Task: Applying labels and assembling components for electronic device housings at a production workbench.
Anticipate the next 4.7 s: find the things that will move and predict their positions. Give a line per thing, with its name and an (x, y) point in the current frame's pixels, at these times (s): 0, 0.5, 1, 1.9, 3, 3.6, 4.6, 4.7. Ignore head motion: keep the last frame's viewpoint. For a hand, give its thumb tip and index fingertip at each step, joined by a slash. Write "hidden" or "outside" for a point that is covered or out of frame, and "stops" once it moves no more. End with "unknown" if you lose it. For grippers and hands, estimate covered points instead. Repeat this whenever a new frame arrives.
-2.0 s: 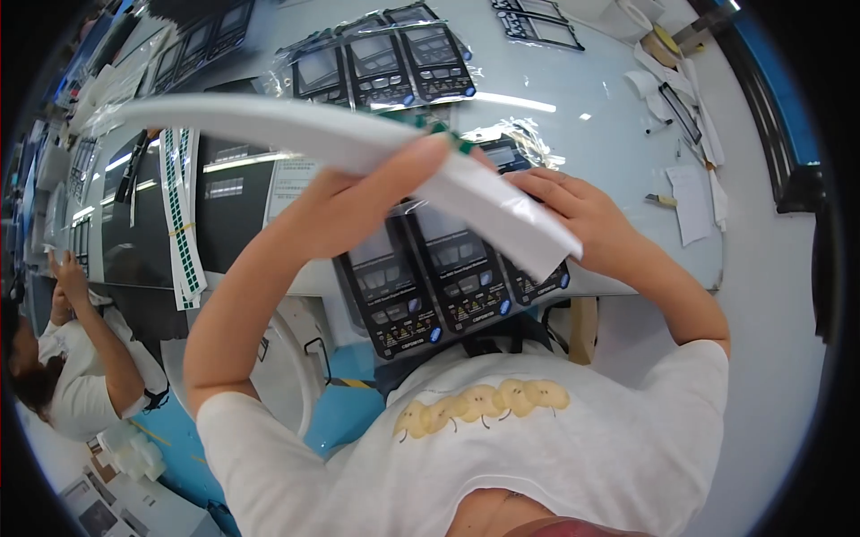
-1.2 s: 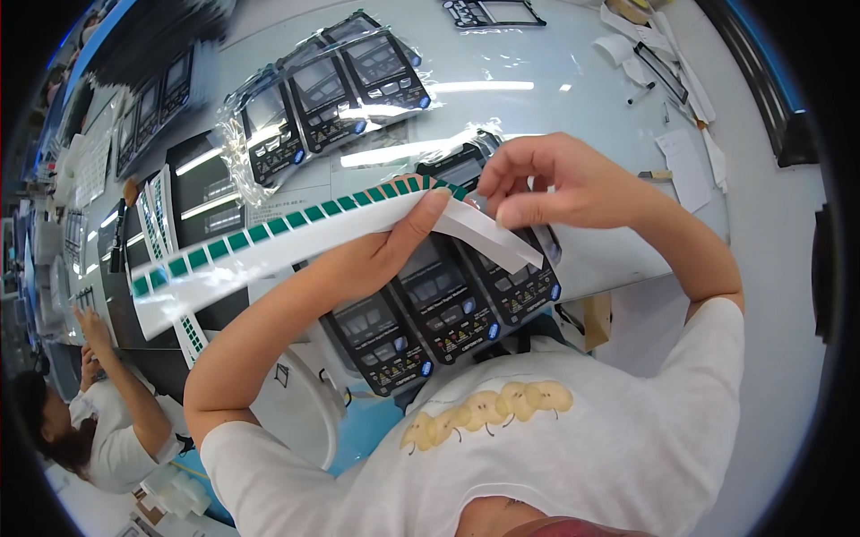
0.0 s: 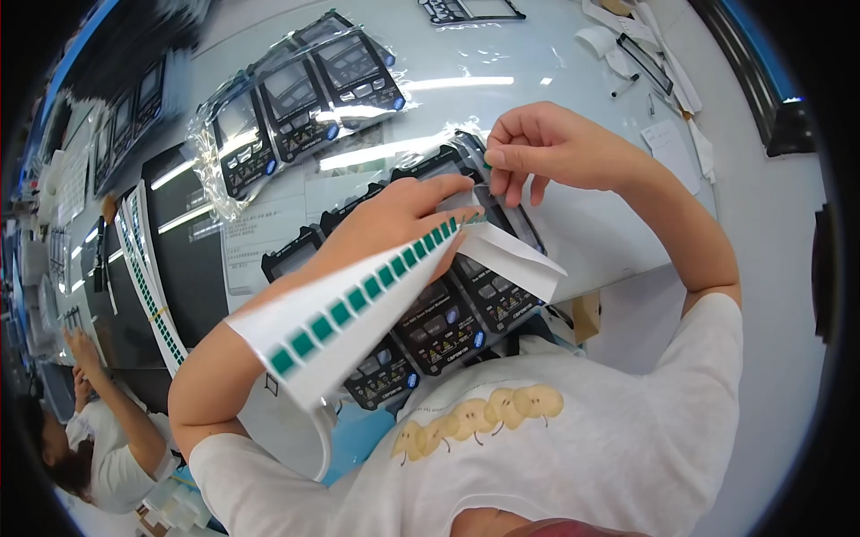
white backing strip with green stickers: (400, 279) (436, 316) (437, 315) (468, 315) (474, 310) (458, 313) (336, 320) (359, 341)
left hand: (453, 235)/(470, 192) (447, 253)/(471, 207) (445, 254)/(473, 207) (457, 251)/(467, 212) (459, 248)/(470, 213) (463, 253)/(473, 218) (380, 272)/(399, 232) (386, 282)/(408, 244)
right hand: (487, 157)/(499, 171) (472, 155)/(482, 169) (469, 159)/(482, 169) (486, 174)/(498, 168) (488, 171)/(499, 165) (478, 169)/(464, 161) (412, 194)/(429, 197) (406, 189)/(426, 194)

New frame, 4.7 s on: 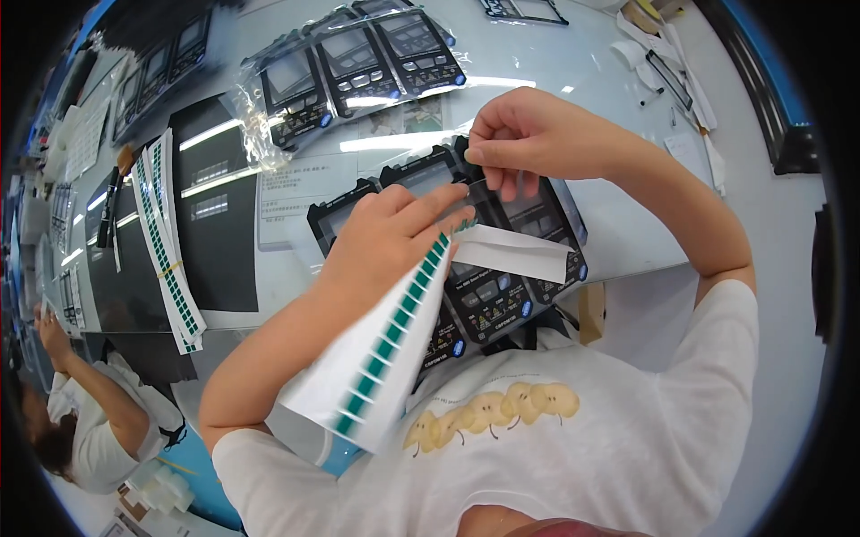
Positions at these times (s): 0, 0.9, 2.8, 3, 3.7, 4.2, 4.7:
white backing strip with green stickers: (403, 306) (434, 324) (435, 323) (408, 368) (318, 298) (362, 351) (376, 358)
sheet of three black faceplates in clear film: (477, 282) (477, 282) (477, 282) (476, 270) (453, 255) stops
small green sticker: hidden hidden hidden hidden (390, 239) (396, 204) (397, 206)
left hand: (437, 246)/(463, 210) (446, 258)/(462, 219) (441, 261)/(462, 221) (428, 299)/(453, 260) (369, 266)/(383, 229) (384, 289)/(398, 248) (387, 292)/(397, 252)
right hand: (470, 155)/(485, 164) (467, 164)/(483, 174) (482, 168)/(486, 166) (486, 218)/(456, 200) (417, 229)/(413, 223) (397, 196)/(416, 201) (401, 196)/(418, 203)

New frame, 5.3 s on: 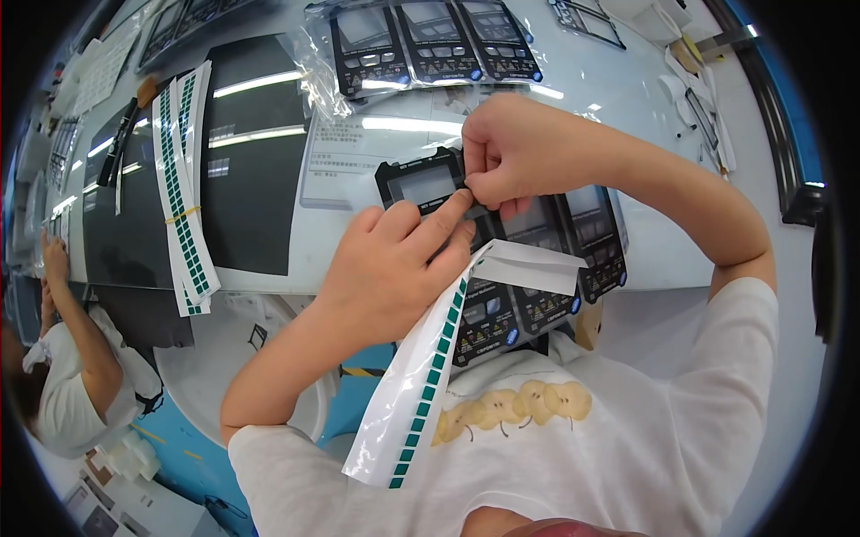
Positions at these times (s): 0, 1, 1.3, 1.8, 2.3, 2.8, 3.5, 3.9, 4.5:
white backing strip with green stickers: (430, 342) (401, 341) (405, 298) (381, 269) (394, 225) (363, 277) (386, 270) (381, 288) (346, 284)
sheet of three black faceplates in clear film: (535, 242) (535, 242) (539, 249) (545, 252) (534, 250) (533, 258) (543, 259) stops
small green sticker: (603, 149) (603, 149) (608, 150) (615, 152) (602, 149) (599, 151) (613, 159) (617, 161) (601, 152)
small green sticker: (472, 195) (469, 181) (464, 180) (473, 178) (464, 179) (465, 178) (469, 194) (473, 192) (475, 201)
left hand: (444, 268)/(458, 235) (429, 290)/(477, 252) (450, 269)/(470, 234) (413, 254)/(433, 221) (430, 230)/(427, 213) (411, 264)/(426, 228) (425, 258)/(416, 231) (422, 270)/(409, 237) (363, 296)/(355, 298)
right hand: (480, 191)/(490, 190) (602, 178)/(599, 143) (589, 160)/(596, 148) (604, 157)/(595, 141) (590, 159)/(588, 146) (589, 155)/(597, 152) stops

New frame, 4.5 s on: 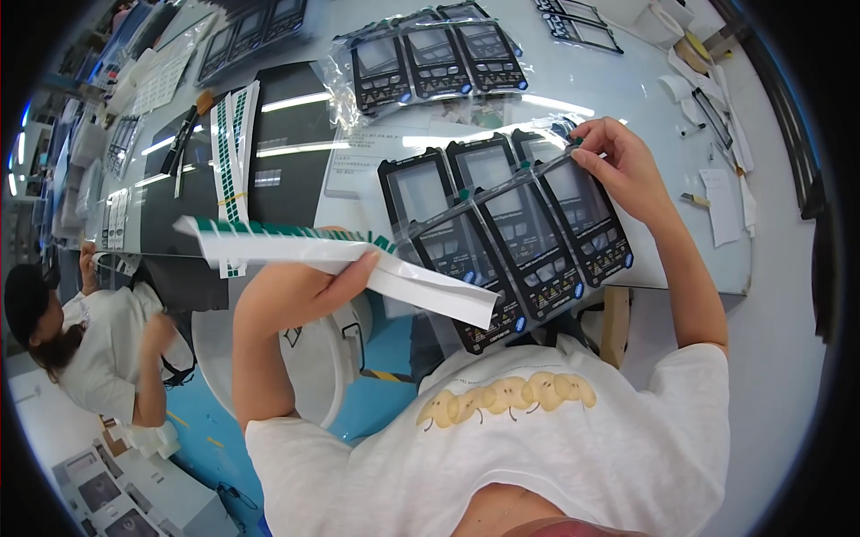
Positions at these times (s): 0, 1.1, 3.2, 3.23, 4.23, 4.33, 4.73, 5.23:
white backing strip with green stickers: (352, 255) (366, 284) (481, 251) (482, 251) (494, 255) (495, 254) (499, 252) (428, 275)
sheet of three black faceplates in clear film: (527, 244) (441, 65) (437, 59) stops
sheet of three black faceplates in clear film: (484, 168) (484, 168) (490, 189) (490, 190) (491, 197) (492, 198) (492, 196) (497, 208)
left hand: (364, 265)/(359, 268) (409, 273)/(432, 252) (518, 210)/(534, 195) (518, 210)/(534, 196) (501, 214)/(529, 193) (504, 216)/(532, 193) (506, 207)/(530, 188) (454, 230)/(476, 206)
right hand: (577, 156)/(586, 155) (500, 52)/(537, 65) (539, 134)/(545, 126) (539, 134)/(544, 126) (560, 141)/(567, 125) (564, 145)/(571, 135) (577, 170)/(576, 162) (516, 160)/(521, 139)

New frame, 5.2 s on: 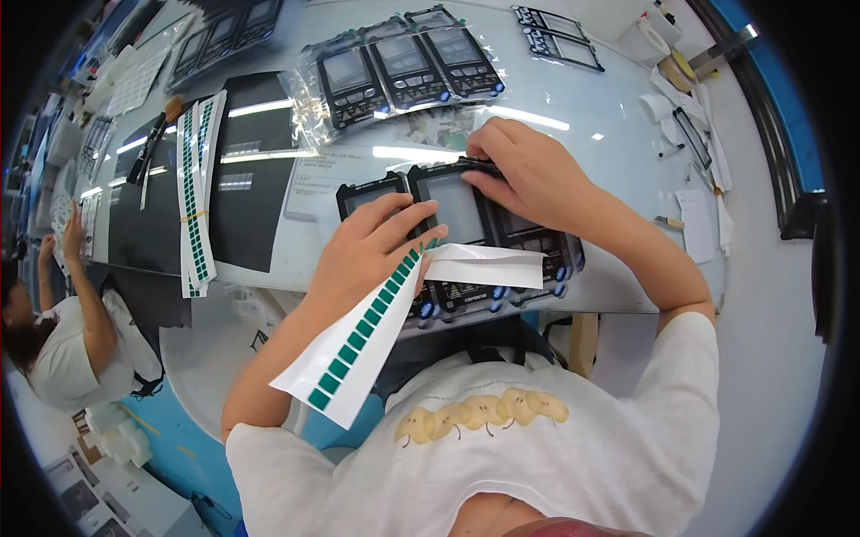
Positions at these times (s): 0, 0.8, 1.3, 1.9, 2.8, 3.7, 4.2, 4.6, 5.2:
white backing strip with green stickers: (387, 302) (382, 332) (373, 330) (353, 330) (328, 322) (317, 302) (316, 275) (336, 289) (342, 252)
sheet of three black faceplates in clear film: (460, 235) (475, 242) (474, 247) (472, 256) (473, 254) (476, 260) (464, 260) (475, 252) (474, 241)
left hand: (415, 257)/(439, 232) (409, 285)/(420, 248) (393, 278)/(405, 249) (367, 270)/(378, 239) (348, 272)/(359, 245) (328, 262)/(334, 240) (366, 252)/(374, 214) (376, 250)/(397, 225) (373, 242)/(401, 226)
right hand: (483, 183)/(489, 162) (431, 186)/(432, 174) (396, 200)/(399, 181) (366, 205)/(363, 192) (392, 224)/(355, 217) (411, 221)/(367, 210) (446, 216)/(417, 202) (502, 199)/(462, 191) (555, 125)/(540, 125)

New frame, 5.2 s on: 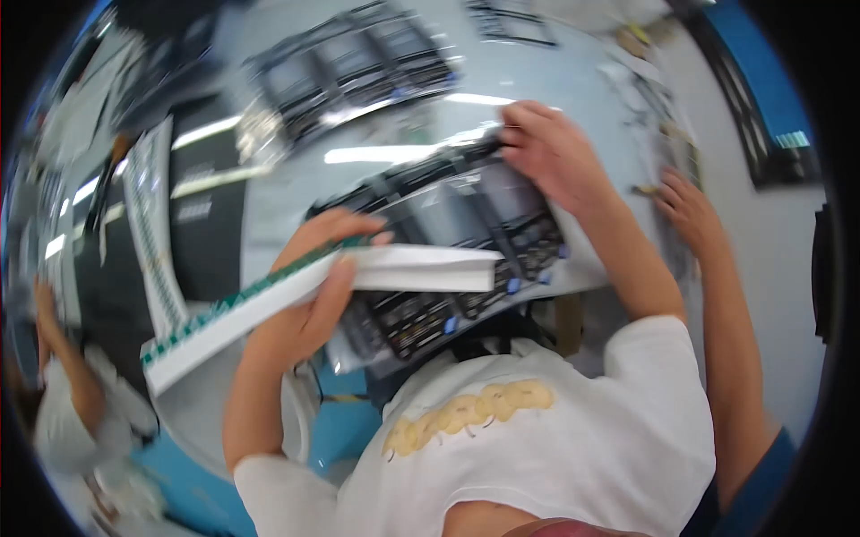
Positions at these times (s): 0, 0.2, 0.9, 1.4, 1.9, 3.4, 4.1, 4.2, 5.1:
white backing strip with green stickers: (316, 275) (316, 273) (330, 246) (342, 240) (343, 253) outside outside outside (368, 254)
sheet of three black faceplates in clear film: (450, 242) (453, 242) (459, 269) stops
small green sticker: hidden hidden hidden hidden (414, 216) hidden hidden hidden (405, 140)
left hand: (346, 261)/(373, 238) (341, 257)/(368, 235) (306, 246)/(316, 226) (342, 236)/(365, 209) (368, 244)/(379, 222) outside outside outside (381, 246)/(387, 211)
right hand: (519, 110)/(503, 112) (489, 114)/(479, 111) (415, 242)/(426, 232) (431, 219)/(419, 215) (430, 218)/(431, 213) (405, 123)/(406, 128) (363, 118)/(363, 124) (366, 120)/(365, 125) (411, 133)/(410, 149)

